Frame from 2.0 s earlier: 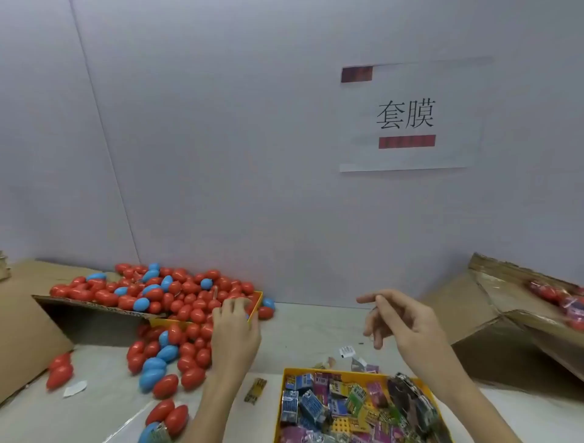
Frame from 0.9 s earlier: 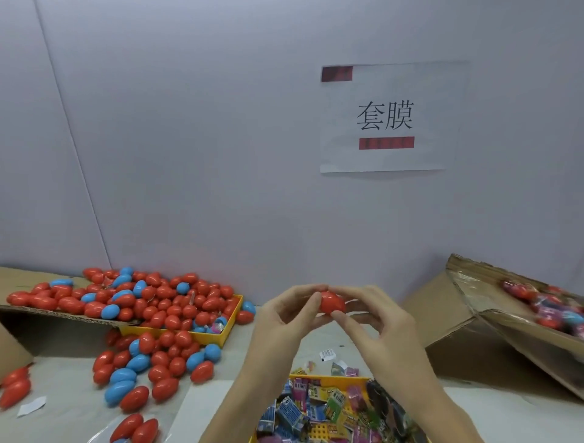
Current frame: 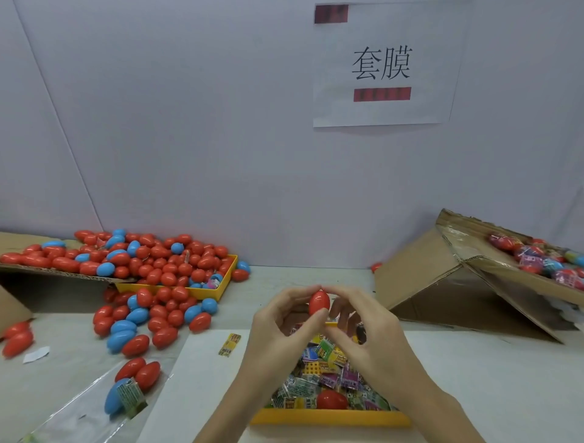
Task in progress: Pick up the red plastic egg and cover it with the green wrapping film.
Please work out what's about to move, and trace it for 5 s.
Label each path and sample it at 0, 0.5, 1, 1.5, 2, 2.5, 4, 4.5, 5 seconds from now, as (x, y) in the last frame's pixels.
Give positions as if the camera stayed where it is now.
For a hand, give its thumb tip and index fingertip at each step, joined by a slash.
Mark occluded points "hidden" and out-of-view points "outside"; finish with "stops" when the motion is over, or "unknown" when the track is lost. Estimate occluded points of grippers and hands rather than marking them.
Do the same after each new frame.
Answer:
red plastic egg: (319, 303) (295, 306) (287, 305) (293, 321) (293, 328) (310, 314) (317, 323) (314, 321) (311, 315)
green wrapping film: hidden hidden (324, 351) (326, 336) (317, 313) (350, 305) (333, 320) (328, 314) (328, 312)
left hand: (327, 311)/(324, 288) (301, 302)/(310, 293) (299, 306)/(298, 289) (298, 313)/(313, 315) (321, 317)/(317, 327) (318, 314)/(314, 294) (326, 324)/(323, 304) (328, 330)/(320, 305) (324, 325)/(315, 290)
right hand: (317, 327)/(320, 291) (318, 324)/(319, 312) (331, 340)/(310, 324) (334, 325)/(327, 327) (325, 316)/(323, 303) (353, 298)/(349, 296) (336, 309)/(330, 315) (329, 320)/(324, 316) (323, 323)/(321, 306)

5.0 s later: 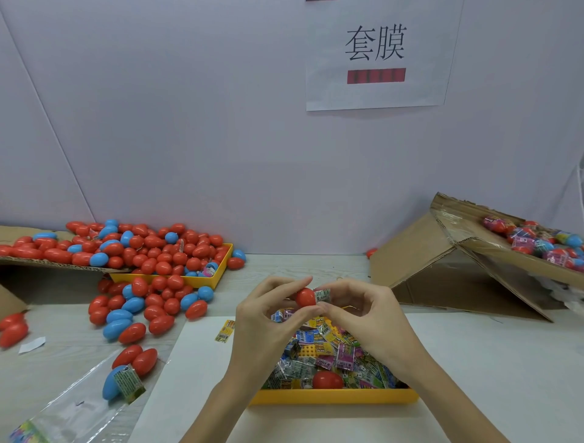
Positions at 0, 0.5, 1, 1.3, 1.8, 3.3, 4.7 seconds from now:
red plastic egg: (306, 298) (312, 297) (314, 298) (315, 297) (316, 300) (317, 300) hidden
green wrapping film: (322, 295) (328, 292) (330, 292) (331, 291) (336, 302) (326, 304) hidden
left hand: (319, 307)/(309, 273) (324, 316)/(314, 271) (323, 315)/(317, 272) (330, 320)/(316, 268) (327, 313)/(317, 269) (319, 311)/(317, 274) (312, 306)/(317, 303)
right hand: (318, 306)/(316, 289) (326, 298)/(323, 285) (327, 297)/(329, 289) (332, 295)/(329, 288) (337, 287)/(327, 296) (325, 295)/(314, 305) (392, 271)/(379, 264)

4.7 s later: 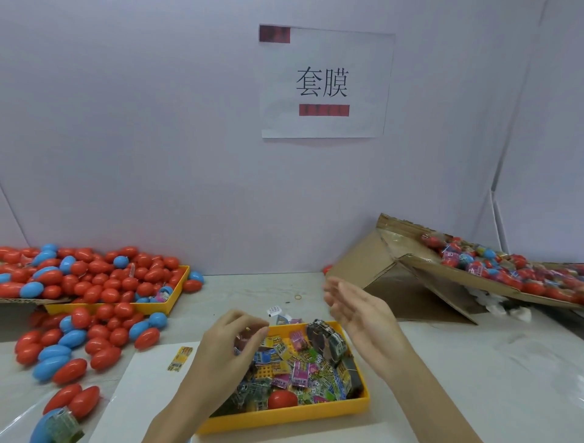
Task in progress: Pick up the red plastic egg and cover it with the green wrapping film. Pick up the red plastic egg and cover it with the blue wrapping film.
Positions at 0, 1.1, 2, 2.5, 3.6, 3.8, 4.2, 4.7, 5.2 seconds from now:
red plastic egg: hidden hidden (263, 338) (255, 340) (245, 337) (246, 337) (246, 338) (245, 344) (246, 351)
blue wrapping film: hidden hidden hidden hidden (264, 373) (264, 374) (274, 354) (284, 346) (277, 340)
left hand: (267, 326)/(272, 323) (158, 290)/(155, 268) (269, 343)/(264, 321) (266, 337)/(262, 331) (247, 328)/(246, 323) (250, 331)/(249, 327) (249, 330)/(250, 328) (267, 344)/(262, 333) (268, 342)/(267, 344)
right hand: (340, 287)/(329, 282) (290, 341)/(280, 340) (269, 353)/(266, 316) (267, 345)/(261, 325) (267, 362)/(264, 360) (262, 375)/(263, 362) (274, 349)/(274, 355) (277, 350)/(277, 344) (273, 344)/(274, 338)

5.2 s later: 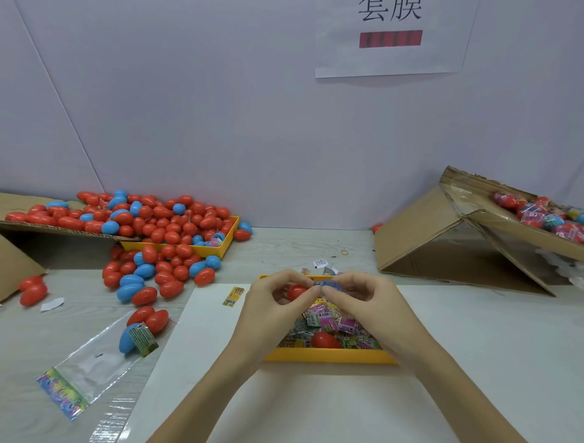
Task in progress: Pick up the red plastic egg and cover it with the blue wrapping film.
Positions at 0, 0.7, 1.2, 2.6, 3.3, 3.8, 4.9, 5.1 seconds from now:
red plastic egg: (297, 292) (314, 283) (309, 290) (296, 306) (314, 289) (311, 288) (308, 284) (308, 284)
blue wrapping film: (327, 286) (343, 278) (327, 296) (333, 279) (329, 285) (328, 285) stops
left hand: (319, 287)/(318, 288) (321, 287)/(324, 266) (312, 285)/(326, 265) (309, 290)/(318, 282) (326, 294)/(320, 273) (323, 292)/(318, 273) (320, 291)/(317, 266) (322, 291)/(319, 266)
right hand: (323, 289)/(324, 284) (339, 276)/(335, 285) (325, 295)/(325, 304) (332, 282)/(326, 275) (332, 282)/(325, 291) (332, 281)/(323, 290) (332, 283)/(324, 282) (329, 288)/(323, 282)

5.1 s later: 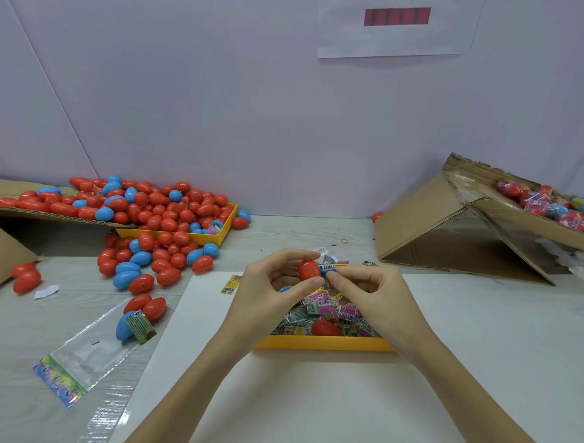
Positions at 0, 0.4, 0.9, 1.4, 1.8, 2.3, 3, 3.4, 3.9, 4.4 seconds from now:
red plastic egg: (309, 271) (313, 270) (313, 272) (314, 272) (313, 273) (314, 273) (313, 276) (317, 274) (319, 271) (326, 275)
right hand: (331, 275)/(324, 270) (335, 267)/(324, 266) (334, 275)/(327, 266) (337, 275)/(328, 269) (334, 275)/(326, 271) (335, 273)/(326, 278) (330, 279)/(324, 283) (329, 275)/(322, 278) (328, 273)/(319, 282) (329, 269)/(318, 276)

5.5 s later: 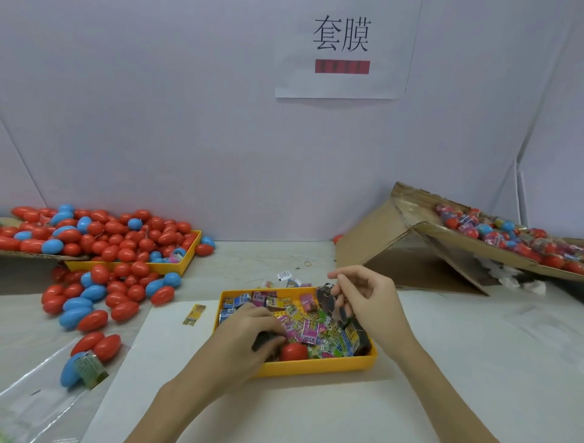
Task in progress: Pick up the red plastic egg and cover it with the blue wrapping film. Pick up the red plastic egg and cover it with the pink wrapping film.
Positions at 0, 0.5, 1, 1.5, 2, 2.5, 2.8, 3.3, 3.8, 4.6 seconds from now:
red plastic egg: (294, 353) (290, 353) (292, 323) (259, 293) (261, 298) (252, 311) (251, 314) (262, 310) (277, 310) (252, 312)
pink wrapping film: hidden hidden hidden (276, 328) (279, 326) (284, 318) (285, 313) (306, 303) (302, 308) (284, 306)
left hand: (286, 333)/(292, 326) (238, 305)/(237, 296) (240, 292)/(248, 279) (269, 299)/(273, 284) (270, 301)/(268, 292) (277, 305)/(278, 301) (281, 312)/(279, 311) (278, 309)/(272, 293) (284, 308)/(287, 299) (289, 310)/(278, 307)
right hand: (342, 278)/(331, 275) (284, 344)/(277, 336) (281, 328)/(280, 305) (295, 297)/(288, 300) (287, 325)/(286, 326) (296, 302)/(296, 317) (301, 287)/(283, 305) (311, 293)/(303, 296) (306, 294)/(297, 295) (292, 306)/(282, 305)

